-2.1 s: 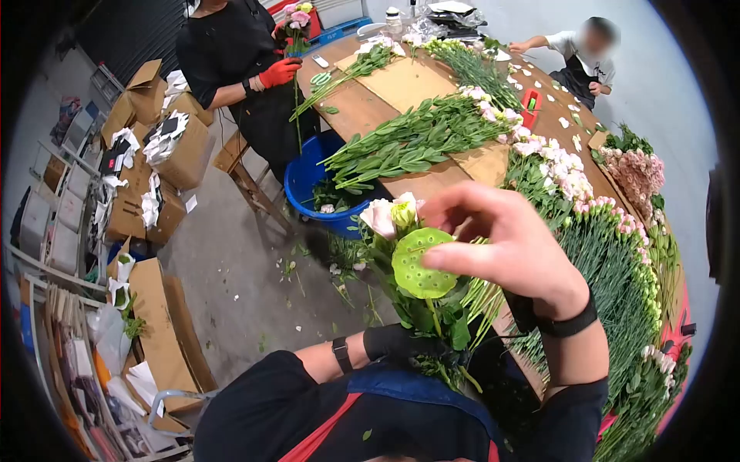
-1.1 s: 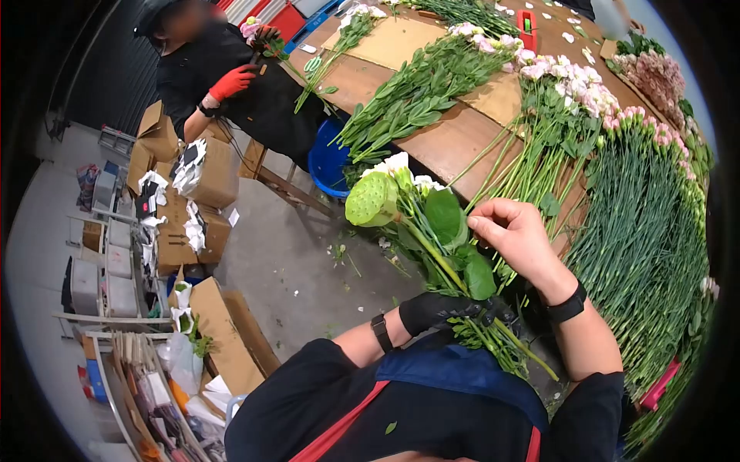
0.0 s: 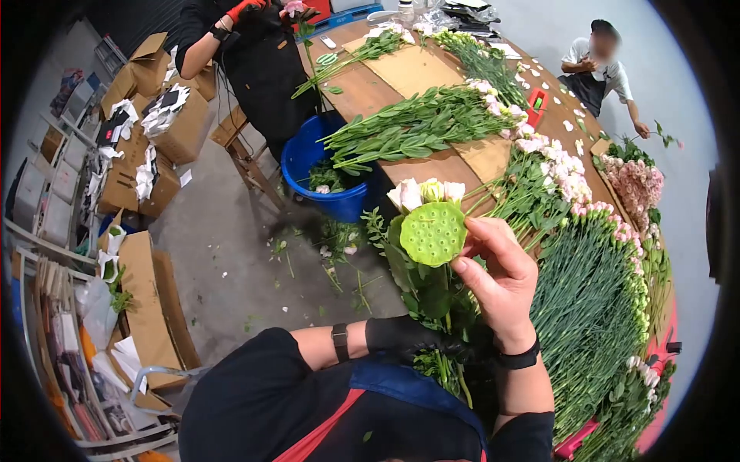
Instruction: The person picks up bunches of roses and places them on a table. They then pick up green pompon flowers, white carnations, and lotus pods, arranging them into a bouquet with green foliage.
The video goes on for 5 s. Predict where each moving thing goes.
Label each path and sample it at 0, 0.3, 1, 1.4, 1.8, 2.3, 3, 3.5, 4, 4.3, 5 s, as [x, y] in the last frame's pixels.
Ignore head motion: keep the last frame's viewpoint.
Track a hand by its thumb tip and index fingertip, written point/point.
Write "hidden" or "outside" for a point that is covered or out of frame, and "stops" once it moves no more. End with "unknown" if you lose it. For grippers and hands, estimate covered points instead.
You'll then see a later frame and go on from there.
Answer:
mixed flower bouquet with foliage: [428, 283] [435, 288] [477, 289] [510, 341] [510, 457] outside outside outside [565, 369] [576, 312] [569, 302]
green lotus pod on stem: [434, 234] [450, 253] [567, 294] [619, 440] hidden hidden outside hidden hidden hidden hidden
left hand: [458, 346]/[477, 326] [462, 352]/[482, 333] [484, 369]/[497, 359] [495, 399]/[501, 393] outside outside outside outside [557, 402]/[559, 400] [575, 325]/[576, 334] [566, 309]/[569, 323]
right hand: [453, 266]/[464, 221] [466, 284]/[482, 239] [516, 303]/[531, 289] [597, 430]/[616, 410] unknown

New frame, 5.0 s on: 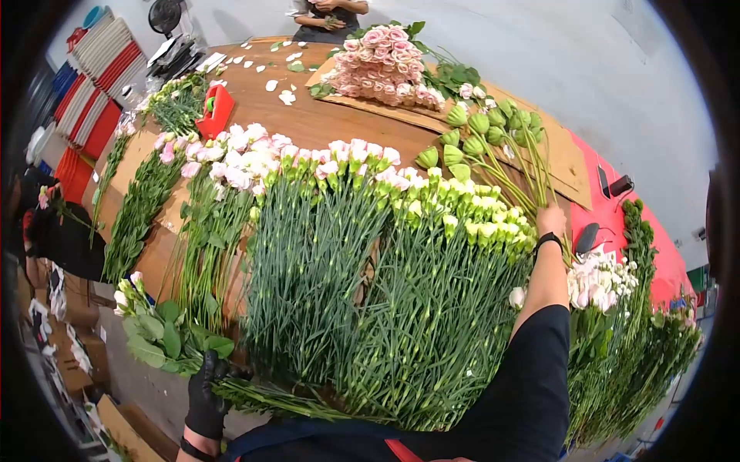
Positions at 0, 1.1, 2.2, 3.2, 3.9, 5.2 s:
mixed flower bouquet with foliage: [191, 349] [190, 343] [132, 339] [141, 345] [106, 338] [108, 322]
green lotus pod on stem: hidden [433, 29] [89, 268] [102, 304] [75, 301] [87, 288]
pink lisianthus stem: hidden hidden hidden hidden [210, 230] [127, 219]
left hand: [203, 353]/[213, 367] [226, 371]/[234, 371] [144, 348]/[162, 355] [162, 392]/[168, 378] [121, 354]/[134, 360] [118, 333]/[131, 329]
right hand: [544, 209]/[548, 207] [519, 316]/[508, 323] [264, 391]/[272, 385] [334, 324]/[338, 329] [210, 278]/[215, 277] [151, 308]/[157, 304]

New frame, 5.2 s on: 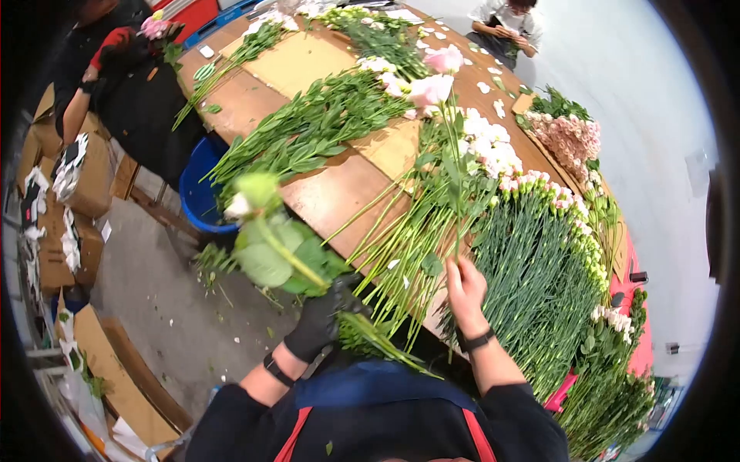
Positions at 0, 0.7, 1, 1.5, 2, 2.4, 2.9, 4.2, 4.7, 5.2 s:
mixed flower bouquet with foliage: [295, 260] [473, 314] [520, 374] [549, 381] [503, 379] [521, 387] [554, 397] [529, 413] [540, 432] [527, 417]
green lotus pod on stem: [258, 191] [548, 280] [592, 368] hidden hidden hidden hidden hidden hidden hidden
pink lisianthus stem: [449, 150] [512, 320] [559, 395] [583, 410] hidden hidden hidden hidden hidden hidden
left hand: [339, 284]/[358, 280] [508, 390]/[511, 381] [528, 443]/[532, 434] outside [547, 410]/[551, 406] [564, 422]/[570, 409] [580, 448]/[580, 442] [547, 427]/[542, 421] [554, 447]/[552, 442] [550, 431]/[552, 425]
right hand: [448, 263]/[449, 259] [481, 425]/[502, 408] [499, 450]/[509, 441] [533, 461]/[541, 454] [559, 431]/[554, 425] [564, 434]/[560, 429] [552, 461]/[559, 447] [569, 431]/[566, 433] [561, 427]/[563, 423] [546, 423]/[546, 417]

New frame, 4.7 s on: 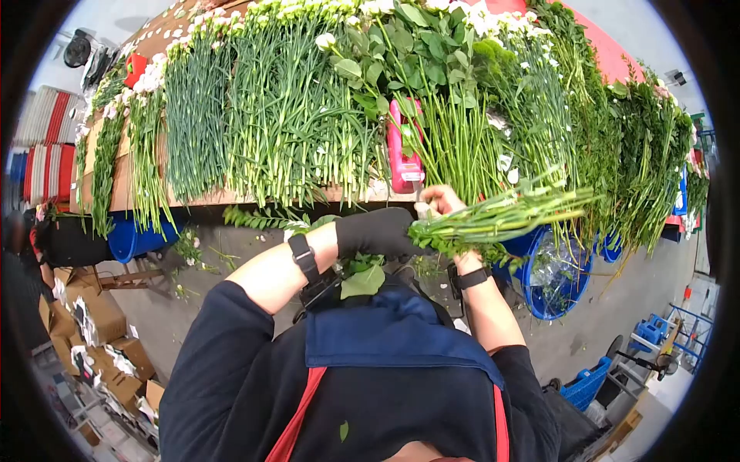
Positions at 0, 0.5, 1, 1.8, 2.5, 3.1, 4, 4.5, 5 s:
mixed flower bouquet with foliage: [422, 234] [389, 219] [374, 231] [395, 213] [555, 139] [702, 218] [665, 162] stops
left hand: [417, 255]/[416, 245] [395, 225]/[397, 213] [394, 241]/[391, 235] [410, 239]/[417, 222] [616, 238]/[634, 237] [589, 162]/[598, 140] [563, 157]/[569, 135] [546, 168]/[549, 149] [520, 195]/[527, 174]
right hand: [418, 207]/[422, 196] [413, 213]/[407, 203] [432, 224]/[413, 232] [452, 277]/[428, 258] [569, 288]/[579, 276] [681, 251]/[681, 255] [646, 239]/[644, 240] [622, 185]/[621, 184] [586, 194]/[588, 194]

